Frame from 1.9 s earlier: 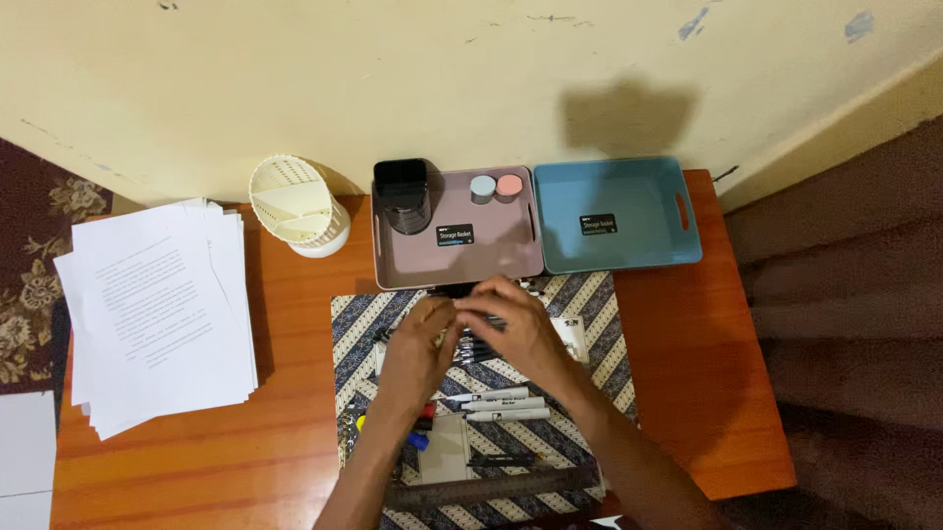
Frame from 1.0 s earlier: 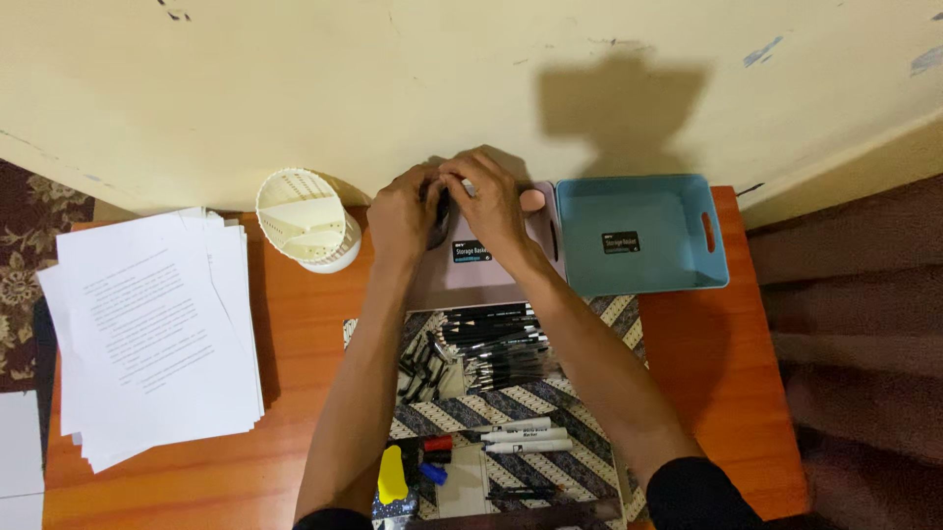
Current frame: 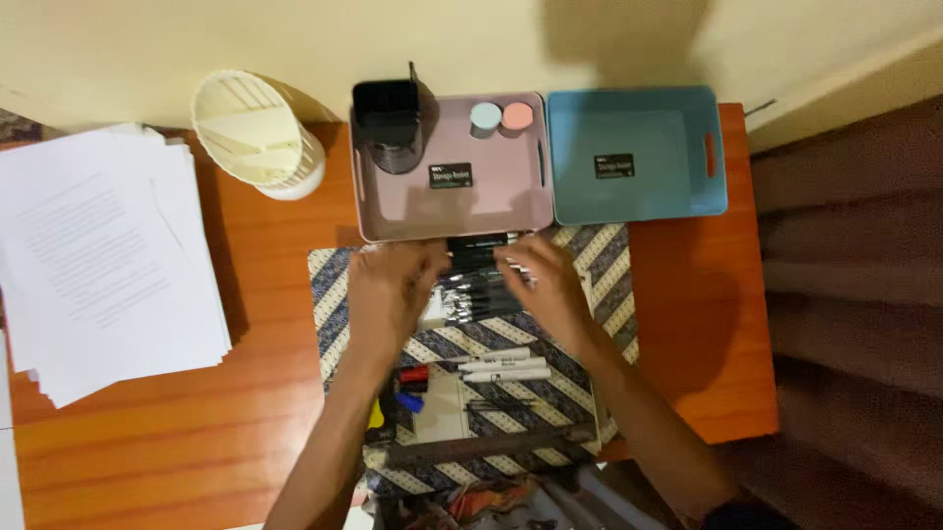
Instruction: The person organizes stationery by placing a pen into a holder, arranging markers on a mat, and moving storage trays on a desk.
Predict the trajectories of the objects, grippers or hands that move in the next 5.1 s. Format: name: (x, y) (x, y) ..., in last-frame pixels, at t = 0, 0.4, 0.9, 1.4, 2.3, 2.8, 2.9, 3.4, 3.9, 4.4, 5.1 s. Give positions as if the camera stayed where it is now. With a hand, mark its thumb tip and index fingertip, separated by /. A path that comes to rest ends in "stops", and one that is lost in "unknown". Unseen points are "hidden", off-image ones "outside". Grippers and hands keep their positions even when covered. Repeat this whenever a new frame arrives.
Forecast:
thin black pen: (501, 402) (499, 396) (496, 390) (500, 365) (503, 348) (497, 344) (497, 344) (506, 349) (496, 344) stops
left hand: (442, 268)/(435, 264) (480, 399)/(486, 395) (483, 427)/(484, 424) (478, 386)/(484, 373) (469, 374)/(491, 351) (495, 374)/(498, 356) (501, 373)/(500, 357) (501, 369)/(500, 360) stops
right hand: (503, 269)/(502, 256) (522, 408)/(525, 397) (530, 425)/(530, 414) (539, 380)/(526, 364) (517, 390)/(543, 343) (502, 405)/(516, 346) (500, 402)/(515, 347) (528, 387)/(562, 338) (498, 401)/(513, 343) (518, 387)/(540, 333) (505, 395)/(521, 339)

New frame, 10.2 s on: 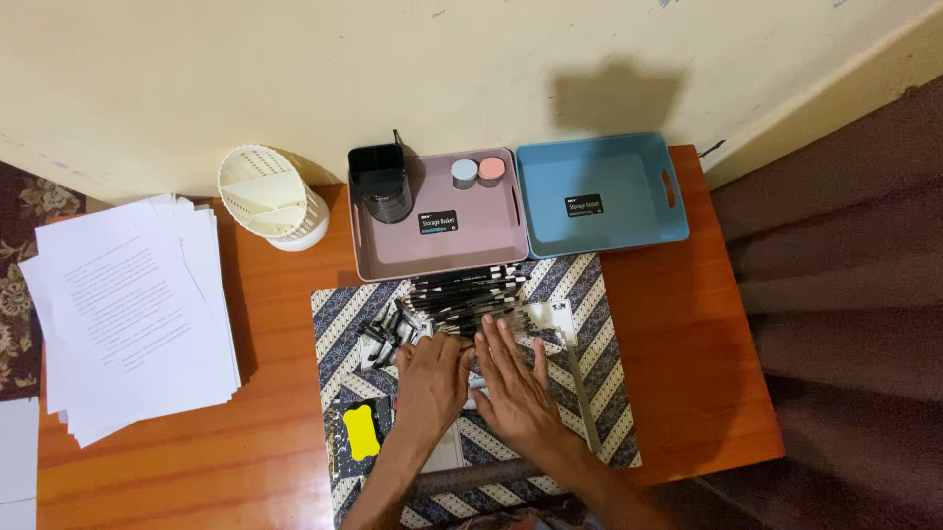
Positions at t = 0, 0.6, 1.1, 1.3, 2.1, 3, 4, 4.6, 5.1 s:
left hand: (470, 351)/(464, 349) (472, 354)/(466, 339) (470, 353)/(464, 350) (471, 355)/(465, 344) (467, 352)/(461, 347) (471, 353)/(464, 345) (472, 374)/(470, 331) (488, 378)/(482, 330) (470, 374)/(459, 328)
right hand: (475, 390)/(482, 332) (488, 379)/(500, 323) (477, 388)/(481, 334) (484, 384)/(490, 328) (493, 380)/(506, 323) (495, 370)/(500, 323) (507, 355)/(502, 338) (498, 353)/(498, 332) (495, 354)/(499, 338)

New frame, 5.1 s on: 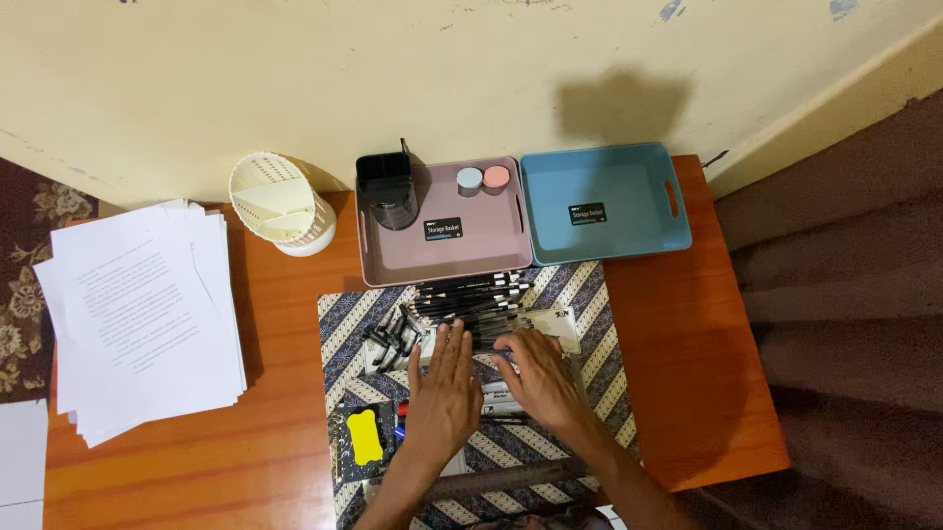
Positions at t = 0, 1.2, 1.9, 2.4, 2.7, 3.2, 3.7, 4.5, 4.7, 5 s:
left hand: (472, 380)/(462, 334) (491, 387)/(474, 340) (486, 388)/(471, 340) (487, 384)/(469, 333) (497, 393)/(482, 343) (485, 388)/(465, 340) (494, 394)/(479, 345) (471, 381)/(447, 329) (497, 394)/(479, 342) (496, 397)/(482, 349)

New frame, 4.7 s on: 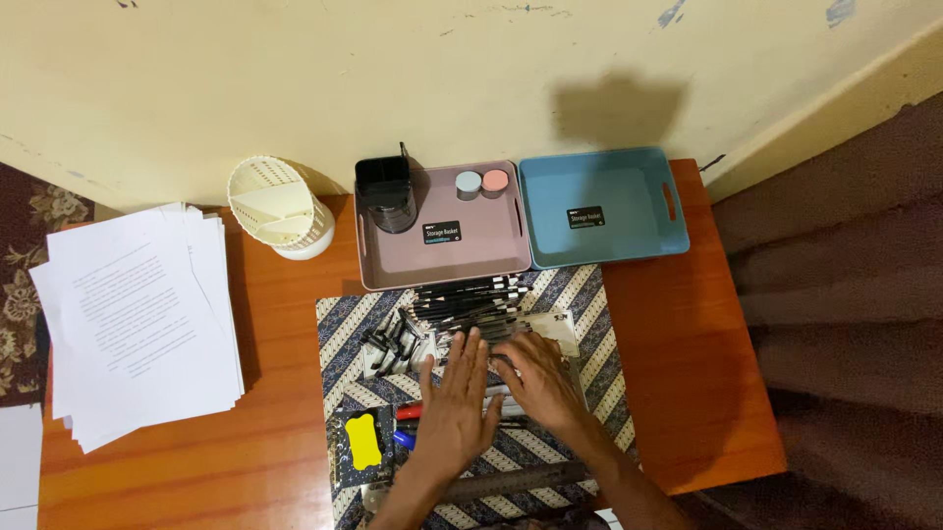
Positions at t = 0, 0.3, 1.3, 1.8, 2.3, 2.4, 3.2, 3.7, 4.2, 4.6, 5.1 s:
thin black pen: (491, 355) (491, 356) (478, 344) (427, 257) (400, 154) (399, 152) (407, 158) stops
thin black pen: (505, 424) (505, 424) (505, 424) (505, 424) (505, 424) (505, 424) (505, 424) (505, 424) (505, 424) (498, 427) (490, 397)
left hand: (498, 394)/(479, 342) (497, 397)/(482, 349) (466, 363)/(454, 332) (417, 260)/(413, 243) (388, 131)/(383, 118) (386, 129)/(382, 117) (405, 197)/(388, 174) (456, 371)/(456, 363) (468, 409)/(471, 402) (486, 434)/(489, 420) (484, 416)/(488, 399)
right hand: (499, 365)/(498, 352) (499, 365)/(499, 358) (499, 351)/(496, 350) (428, 263)/(424, 249) (401, 148)/(401, 138) (400, 142)/(400, 131) (443, 274)/(445, 267) (500, 444)/(498, 426) (516, 455)/(500, 434) (503, 452)/(494, 437) (498, 410)/(501, 404)

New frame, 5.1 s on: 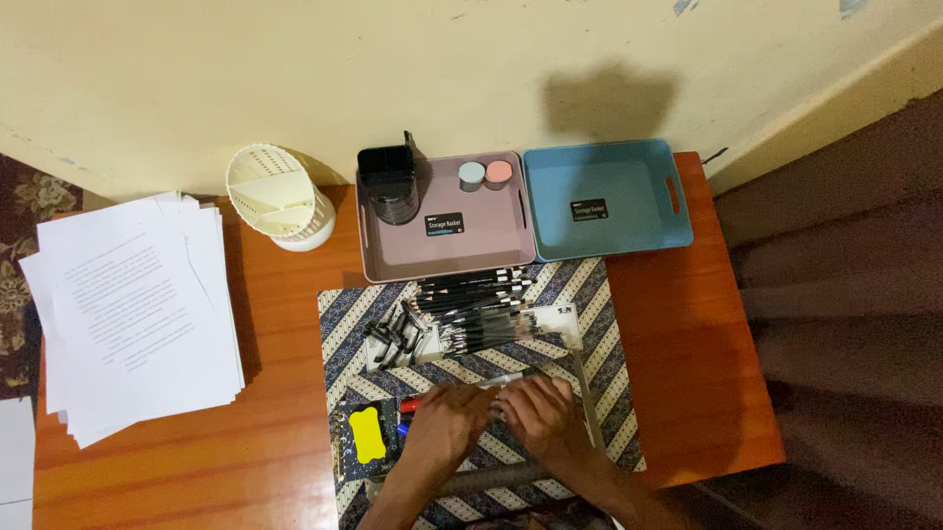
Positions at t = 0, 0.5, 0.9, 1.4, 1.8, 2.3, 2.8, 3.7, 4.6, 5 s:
thin black pen: (494, 390) (473, 366) (478, 360) (478, 360) (476, 359) (483, 355) (478, 363) (473, 355) (479, 361) (477, 354)
left hand: (493, 408)/(496, 391) (470, 384)/(468, 377) (467, 363)/(462, 364) (477, 366)/(468, 363) (479, 364)/(467, 364) (478, 363)/(473, 361) (478, 369)/(476, 353) (478, 379)/(470, 375) (480, 384)/(477, 380) (476, 378)/(469, 376)
right hand: (505, 403)/(507, 397) (486, 397)/(482, 355) (504, 378)/(509, 330) (489, 388)/(496, 336) (486, 392)/(488, 341) (499, 383)/(512, 331) (490, 394)/(492, 344) (481, 407)/(486, 356) stops

